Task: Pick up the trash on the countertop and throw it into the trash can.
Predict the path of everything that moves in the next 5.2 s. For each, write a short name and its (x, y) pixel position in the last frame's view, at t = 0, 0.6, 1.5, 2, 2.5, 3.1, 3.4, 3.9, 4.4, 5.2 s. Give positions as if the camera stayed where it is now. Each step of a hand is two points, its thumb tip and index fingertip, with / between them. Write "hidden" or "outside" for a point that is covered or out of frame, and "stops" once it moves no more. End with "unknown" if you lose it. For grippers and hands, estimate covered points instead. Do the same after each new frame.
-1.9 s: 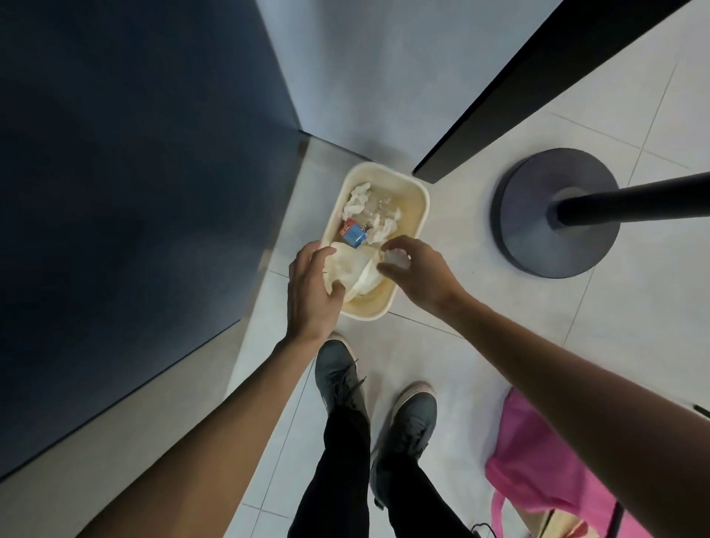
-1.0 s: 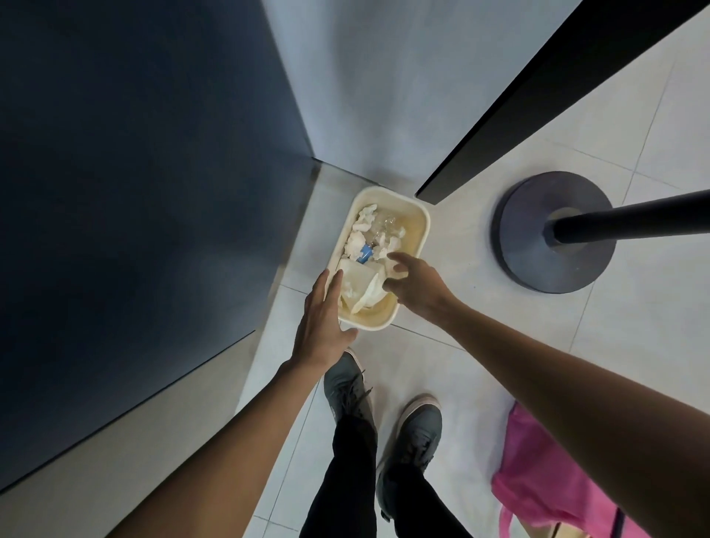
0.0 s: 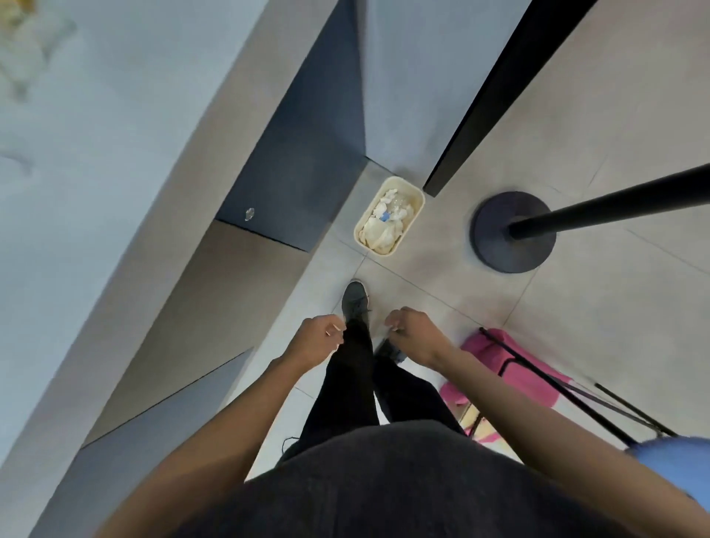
crumpled white tissue sheet: (11, 166) (11, 166) (11, 166) (2, 161) outside outside outside outside hidden hidden
crumpled off-white tissue: (31, 55) (31, 55) (31, 55) (31, 55) (2, 91) outside (54, 113) (44, 130) hidden hidden
left hand: (337, 336)/(345, 335) (244, 358)/(259, 351) outside outside outside outside outside outside outside (259, 150)/(260, 244)
right hand: (393, 335)/(388, 331) (284, 349)/(273, 346) (62, 175)/(39, 160) outside outside outside outside outside (3, 87)/(65, 146) (339, 155)/(394, 212)

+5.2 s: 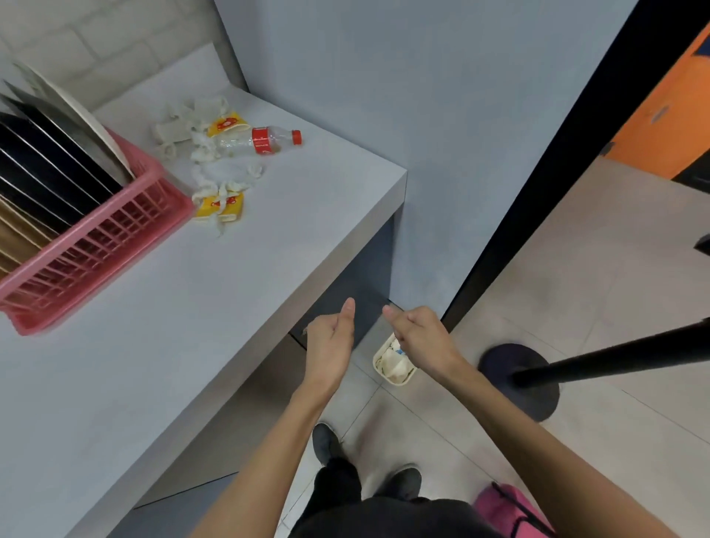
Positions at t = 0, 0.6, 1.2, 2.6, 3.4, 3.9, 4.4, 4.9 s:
crumpled white tissue sheet: hidden hidden (396, 343) (412, 331) (410, 342) stops
crumpled off-white tissue: hidden hidden (430, 360) (409, 382) (412, 367) (400, 371) (400, 371) hidden
left hand: (348, 299)/(339, 345) (395, 309)/(384, 340) (404, 345)/(406, 339) (419, 334)/(415, 327) (378, 351)/(386, 346) (378, 352)/(386, 346) (364, 381)/(371, 374) (375, 378)/(386, 373)
right hand: (385, 306)/(411, 337) (416, 328)/(434, 353) (425, 363)/(420, 359) (403, 381)/(402, 378) (406, 368)/(408, 364) (406, 371)/(408, 364) (408, 388)/(406, 385) (404, 376)/(399, 372)

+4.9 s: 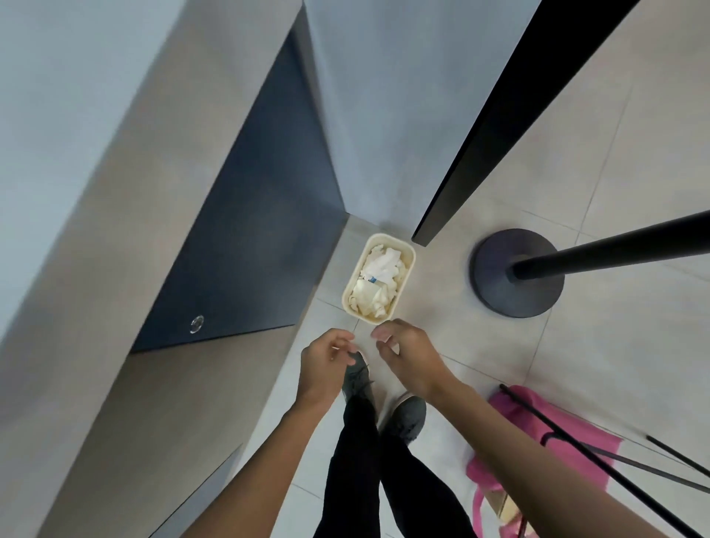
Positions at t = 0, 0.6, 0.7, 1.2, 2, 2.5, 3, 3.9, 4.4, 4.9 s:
small white tissue wad: hidden outside outside outside outside outside hidden hidden hidden (74, 177)
left hand: (339, 354)/(354, 342) (277, 444)/(293, 414) (246, 468)/(257, 437) outside outside outside outside outside outside outside
right hand: (382, 343)/(373, 337) (335, 429)/(318, 406) (315, 440)/(292, 417) outside outside outside outside outside outside outside

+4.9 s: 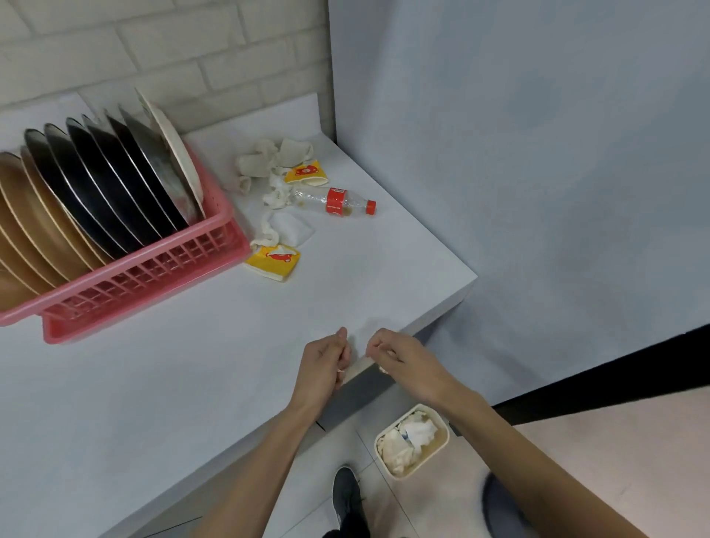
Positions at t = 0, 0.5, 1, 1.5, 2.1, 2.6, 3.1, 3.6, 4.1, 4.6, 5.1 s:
twisted white tissue strip: (324, 352) (363, 408) (399, 462) (403, 456) (394, 448) (387, 443) (387, 443) (387, 443) hidden hidden hidden
small white tissue wad: (385, 365) (427, 402) (456, 474) (448, 483) (440, 521) (437, 476) hidden hidden hidden hidden hidden
left hand: (343, 326)/(339, 365) (372, 376)/(377, 430) (406, 472)/(417, 474) (412, 459)/(415, 458) (400, 452)/(399, 444) (386, 463)/(389, 448) (381, 479)/(387, 474) (378, 521)/(383, 518) (371, 528)/(383, 519) (354, 502)/(355, 448) (287, 382)/(294, 358)
right hand: (369, 350)/(369, 362) (411, 399)/(400, 404) (461, 482)/(441, 465) (449, 492)/(445, 483) (441, 530)/(439, 526) (436, 477)/(437, 480) (433, 460)/(438, 456) (431, 535)/(426, 534) (411, 531)/(412, 512) (399, 497)/(394, 440) (330, 370)/(326, 335)

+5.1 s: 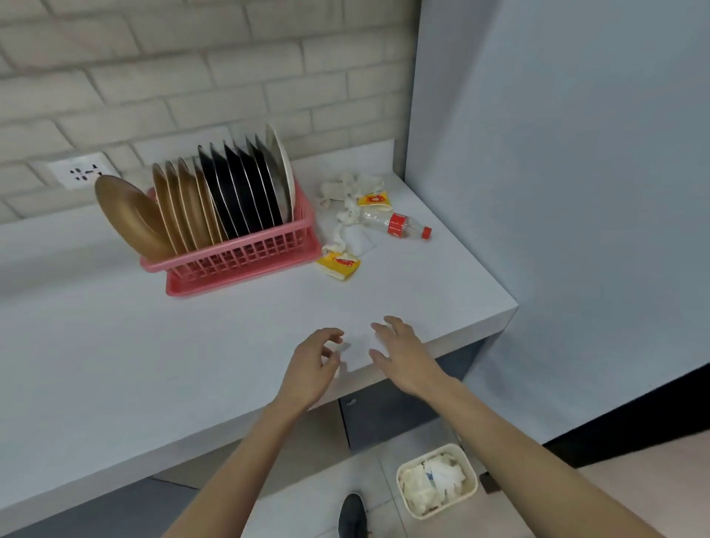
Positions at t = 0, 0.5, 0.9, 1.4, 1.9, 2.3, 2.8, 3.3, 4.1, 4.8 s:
flattened yellow paper cup: (338, 265) (344, 266) (341, 269) (332, 280) (331, 281) (331, 280) (329, 283) (330, 282) (318, 270) (327, 268)
bunch of thin white tissues: (349, 241) (349, 241) (349, 241) (349, 241) (332, 237) (359, 243) (368, 272) (366, 271) (367, 252) (369, 251)
left hand: (336, 350)/(344, 332) (339, 285)/(343, 257) (331, 284)/(341, 274) (332, 279)/(336, 280) (333, 281)/(335, 281) (330, 282)/(334, 281) (328, 290)/(331, 266) (327, 288)/(332, 272) (316, 262)/(318, 270) (324, 258)/(315, 238)
right hand: (372, 348)/(373, 322) (376, 309)/(388, 283) (381, 296)/(392, 288) (341, 248)/(335, 229) (343, 235)/(329, 228) (365, 223)/(361, 228) (356, 275)/(355, 271) (363, 270)/(359, 272) (351, 242)/(368, 266) (356, 241)/(363, 264)

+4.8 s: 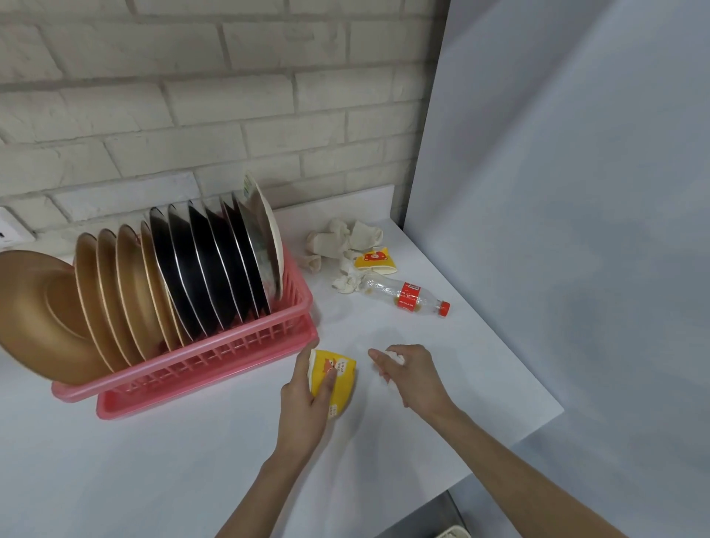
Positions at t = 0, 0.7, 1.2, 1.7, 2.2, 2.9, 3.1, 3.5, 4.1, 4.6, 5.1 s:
flattened yellow paper cup: (333, 380) (374, 431) outside outside outside outside outside stops
bunch of thin white tissues: (390, 359) (440, 440) outside outside outside outside outside outside stops
left hand: (330, 369)/(318, 341) (374, 415)/(373, 395) outside outside outside outside outside outside outside stops
right hand: (373, 346)/(384, 379) (440, 415)/(446, 444) outside outside outside outside outside outside outside outside outside

